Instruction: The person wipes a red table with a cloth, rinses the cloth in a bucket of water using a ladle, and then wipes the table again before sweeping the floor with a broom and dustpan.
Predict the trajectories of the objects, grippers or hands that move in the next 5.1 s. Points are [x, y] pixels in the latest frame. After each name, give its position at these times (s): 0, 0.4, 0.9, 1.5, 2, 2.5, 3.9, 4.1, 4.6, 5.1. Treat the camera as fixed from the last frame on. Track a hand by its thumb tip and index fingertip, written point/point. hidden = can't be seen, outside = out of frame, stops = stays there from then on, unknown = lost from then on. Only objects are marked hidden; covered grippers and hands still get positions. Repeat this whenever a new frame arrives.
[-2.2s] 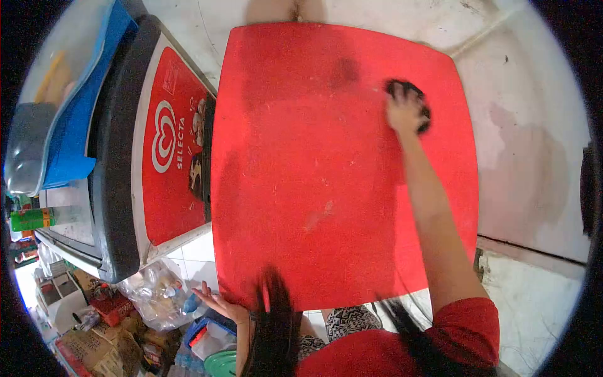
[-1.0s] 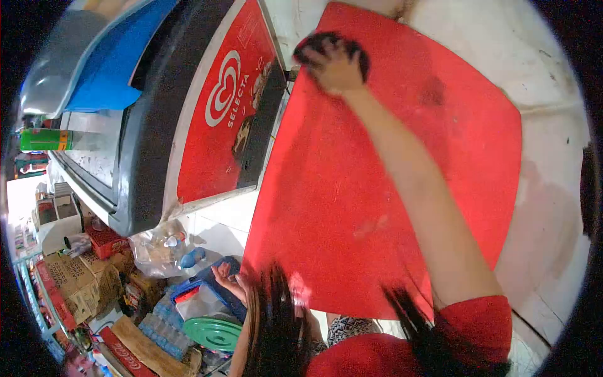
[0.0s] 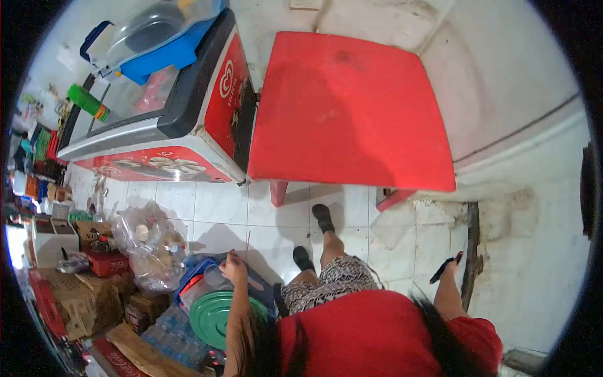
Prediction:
black round cloth: [445, 269] [440, 247] [430, 184] [377, 161] [377, 163] [377, 163] [377, 163] [376, 161] [375, 159] [380, 159]
left hand: [238, 258]/[233, 251] [250, 270]/[247, 263] [259, 276]/[253, 274] [269, 277]/[266, 273] [275, 262]/[268, 255] [274, 275]/[266, 267] [266, 261]/[261, 258] [265, 268]/[260, 265] [260, 286]/[256, 283] [247, 280]/[244, 277]
right hand: [453, 254]/[448, 254] [456, 250]/[449, 240] [459, 195]/[447, 182] [410, 166]/[406, 163] [408, 288]/[407, 290] [392, 219]/[389, 224] [377, 204]/[373, 196] [385, 184]/[387, 173] [367, 172]/[378, 157] [365, 167]/[375, 156]

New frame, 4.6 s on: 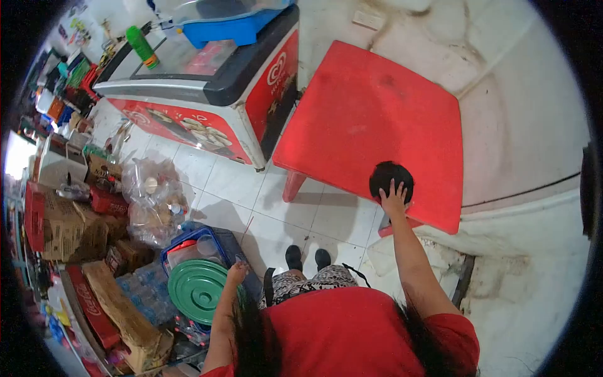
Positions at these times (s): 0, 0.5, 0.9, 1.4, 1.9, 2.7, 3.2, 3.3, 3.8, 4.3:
black round cloth: [391, 182] [395, 183] [371, 177] [334, 120] [339, 86] [306, 208] [258, 156] [240, 136] [216, 80] [217, 80]
left hand: [249, 266]/[246, 263] [239, 257]/[237, 253] [218, 271]/[216, 267] [203, 229]/[204, 228] [188, 199]/[187, 196] [194, 198]/[194, 194] [174, 225]/[174, 227] [174, 230]/[175, 232] [182, 233]/[183, 233] [189, 203]/[188, 199]
right hand: [381, 189]/[394, 180] [381, 185]/[392, 178] [357, 177]/[364, 171] [313, 114]/[322, 101] [320, 80]/[326, 73] [305, 204]/[308, 197] [239, 132]/[246, 129] [220, 115]/[227, 110] [205, 55]/[213, 52] [337, 274]/[342, 274]

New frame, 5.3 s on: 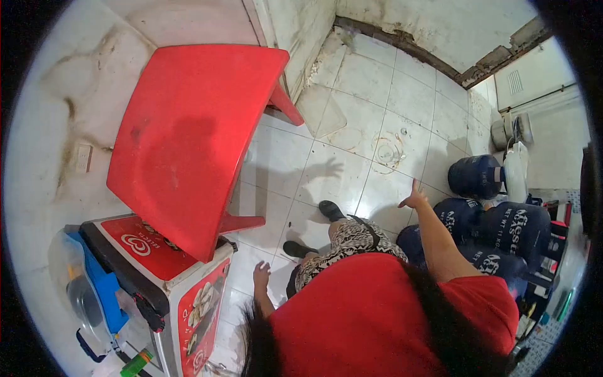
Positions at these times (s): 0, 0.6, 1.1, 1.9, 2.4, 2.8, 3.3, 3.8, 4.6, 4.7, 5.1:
clear plastic lid: [321, 111] [321, 111] [321, 111] [321, 111] [323, 113] [327, 112] [378, 67] [376, 21] [475, 162] [498, 158] [539, 157]
left hand: [268, 264]/[264, 261] [281, 173]/[280, 169] [308, 136]/[307, 135] [334, 136]/[332, 138] [319, 126]/[306, 127] [316, 122]/[312, 130] [317, 122]/[311, 122] [282, 145]/[276, 147] [348, 112]/[344, 114] [369, 114]/[367, 114] [403, 108]/[401, 106]
right hand: [399, 207]/[415, 179] [393, 178]/[397, 174] [386, 139]/[389, 137] [367, 126]/[367, 126] [340, 119]/[346, 113] [347, 117]/[349, 117] [409, 92]/[408, 90] [455, 51]/[455, 45] [473, 198]/[475, 200] [488, 195]/[490, 197] [529, 185]/[527, 184]

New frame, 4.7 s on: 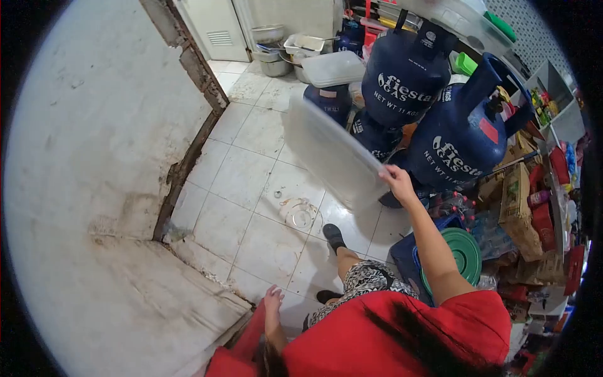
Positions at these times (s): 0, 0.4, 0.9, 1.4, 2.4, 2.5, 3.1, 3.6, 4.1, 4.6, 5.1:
clear plastic lid: [334, 153] [320, 54] [333, 61] [335, 62] [270, 109] [270, 109] [270, 109] [270, 109] [270, 109] [267, 113] [262, 88]
left hand: [278, 289]/[276, 285] [269, 254]/[266, 251] [266, 260]/[262, 260] unknown
right hand: [380, 177]/[381, 169] [354, 70]/[352, 72] [349, 81]/[344, 81] [351, 75]/[349, 78] [343, 178]/[360, 175] [340, 176]/[357, 171] [272, 130]/[281, 128] [256, 111]/[263, 114] [262, 111]/[267, 113] [267, 115]/[268, 119] [273, 107]/[281, 111]

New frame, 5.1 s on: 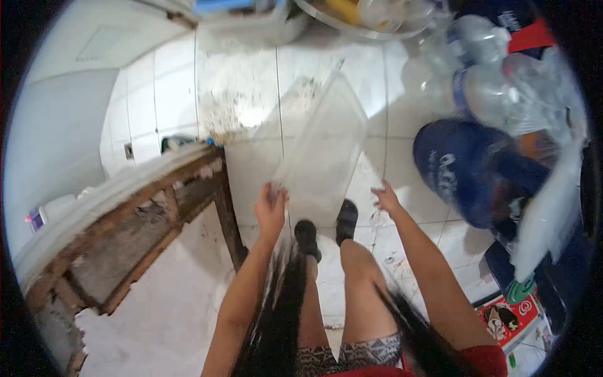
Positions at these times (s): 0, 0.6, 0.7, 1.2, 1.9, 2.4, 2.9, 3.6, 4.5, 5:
clear plastic lid: [322, 151] outside outside outside [552, 193] [552, 193] [552, 193] hidden hidden hidden
right hand: [372, 190]/[382, 179] [434, 206]/[435, 197] [432, 203]/[435, 193] [420, 252]/[429, 236] [322, 356]/[331, 355] [351, 373]/[351, 368] [420, 368]/[417, 364] [451, 354]/[450, 352] [505, 341]/[503, 338] [524, 323]/[523, 321]

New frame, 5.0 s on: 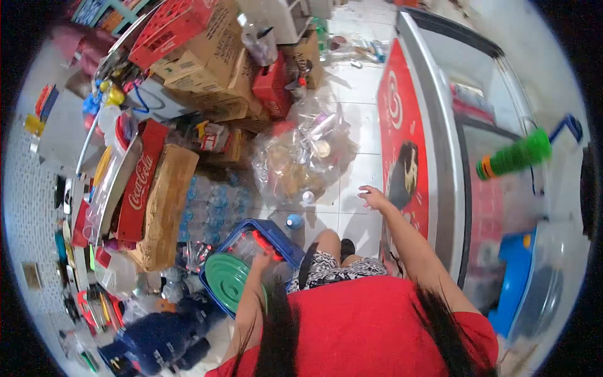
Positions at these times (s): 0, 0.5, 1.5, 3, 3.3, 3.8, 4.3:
straw broom: hidden hidden [430, 74] [430, 74] [433, 75] [423, 47] [416, 9]
blue dustpan with black handle: hidden hidden [429, 99] [429, 99] [430, 99] [425, 77] [430, 40]
left hand: [273, 252]/[270, 248] [291, 159]/[287, 160] [319, 36]/[316, 39] [436, 23]/[438, 25] [460, 48]/[462, 46] [448, 22]/[450, 22] outside
right hand: [358, 196]/[359, 189] [378, 108]/[378, 109] [366, 13]/[366, 16] [464, 58]/[461, 62] [459, 60]/[459, 64] [446, 34]/[448, 37] outside

